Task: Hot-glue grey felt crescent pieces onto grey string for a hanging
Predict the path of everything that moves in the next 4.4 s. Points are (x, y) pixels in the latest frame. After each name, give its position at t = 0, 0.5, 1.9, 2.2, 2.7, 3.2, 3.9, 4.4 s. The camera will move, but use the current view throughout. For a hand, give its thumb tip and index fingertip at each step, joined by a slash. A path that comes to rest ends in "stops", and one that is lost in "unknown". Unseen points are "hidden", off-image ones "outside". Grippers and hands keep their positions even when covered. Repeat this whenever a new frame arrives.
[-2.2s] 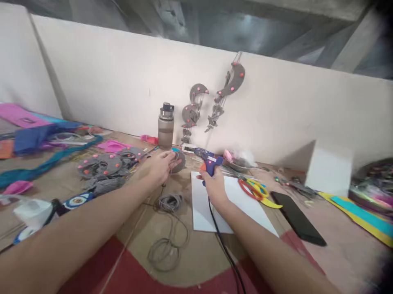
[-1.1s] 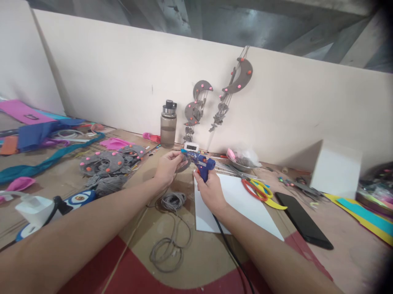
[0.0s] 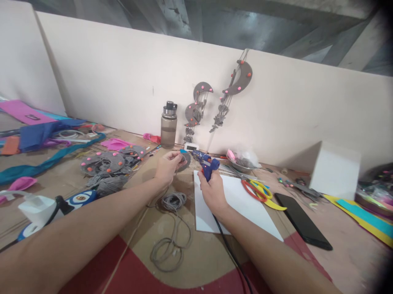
blue hot glue gun: (206, 163) (203, 165) (220, 171) (222, 175) (225, 182) stops
left hand: (185, 155)/(183, 155) (186, 155)/(182, 156) (186, 154)/(182, 156) (188, 156)/(186, 157) (190, 159)/(188, 159) stops
right hand: (200, 171)/(202, 167) (197, 173)/(198, 171) (220, 180)/(223, 184) (206, 166)/(210, 169) (190, 163)/(190, 164) (193, 163)/(193, 164) stops

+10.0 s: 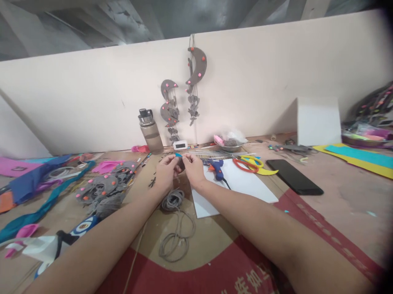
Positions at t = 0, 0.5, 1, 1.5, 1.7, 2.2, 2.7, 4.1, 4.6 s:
blue hot glue gun: (217, 167) (217, 167) (217, 167) (217, 167) (217, 167) (217, 167) (217, 167) (206, 132) (191, 157)
grey crescent piece with turquoise tip: (180, 163) (178, 164) (179, 162) (180, 161) (181, 162) (180, 161) (179, 162) (174, 160) (172, 161)
left hand: (180, 157)/(179, 157) (177, 159)/(176, 160) (181, 162)/(175, 158) (181, 163)/(178, 157) (181, 163)/(178, 159) (180, 160)/(178, 158) (180, 159)/(178, 158) (173, 156)/(172, 157) (172, 156)/(171, 157)
right hand: (183, 157)/(181, 158) (180, 159)/(179, 160) (182, 159)/(181, 159) (180, 158)/(181, 161) (181, 159)/(182, 161) (180, 159)/(180, 161) (180, 159)/(181, 161) (205, 148)/(207, 142) (189, 170)/(189, 165)

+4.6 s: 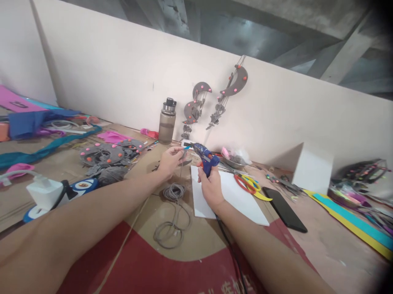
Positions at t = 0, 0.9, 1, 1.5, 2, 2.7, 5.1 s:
right hand: (199, 169)/(200, 165) (197, 169)/(196, 165) (197, 169)/(197, 165) (198, 169)/(198, 164) (200, 168)/(201, 165) (201, 165)/(205, 162) (207, 165)/(210, 162)

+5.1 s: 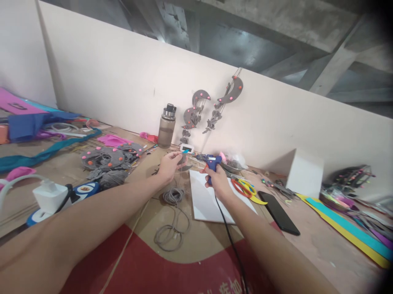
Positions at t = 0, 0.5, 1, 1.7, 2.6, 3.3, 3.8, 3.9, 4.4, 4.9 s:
blue hot glue gun: (211, 162) (212, 177) (220, 181) stops
grey crescent piece with turquoise tip: (183, 158) (186, 159) (191, 161) (193, 163) (193, 162) (193, 164) (194, 164) (194, 163) (194, 163) (194, 168)
left hand: (186, 153)/(184, 155) (187, 155)/(185, 155) (191, 160)/(191, 158) (196, 161)/(193, 161) (195, 159)/(191, 160) (195, 160)/(194, 161) (196, 159)/(194, 162) (196, 159)/(194, 162) (196, 156)/(194, 161) (196, 154)/(194, 158)
right hand: (205, 169)/(209, 166) (209, 172)/(216, 169) unknown

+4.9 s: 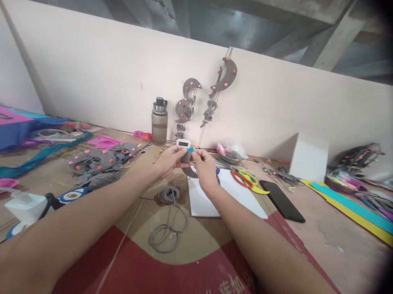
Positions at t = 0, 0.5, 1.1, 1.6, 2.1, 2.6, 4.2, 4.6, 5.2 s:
blue hot glue gun: (217, 173) (217, 173) (217, 173) (217, 173) (217, 173) (217, 173) (218, 118) (226, 53) (202, 136)
grey crescent piece with turquoise tip: (189, 163) (192, 165) (185, 157) (184, 159) (186, 159) (182, 159) (178, 157) (176, 157) (175, 153)
left hand: (189, 149)/(188, 153) (192, 160)/(194, 156) (188, 158)/(193, 157) (190, 154)/(189, 157) (191, 154)/(190, 155) (182, 149)/(181, 151) (181, 148)/(176, 151) stops
right hand: (193, 153)/(191, 154) (193, 155)/(190, 156) (189, 158)/(187, 156) (189, 157)/(187, 157) (193, 156)/(191, 157) (190, 157)/(188, 161) (216, 136)/(216, 138) (219, 89)/(224, 85) (196, 151)/(203, 146)

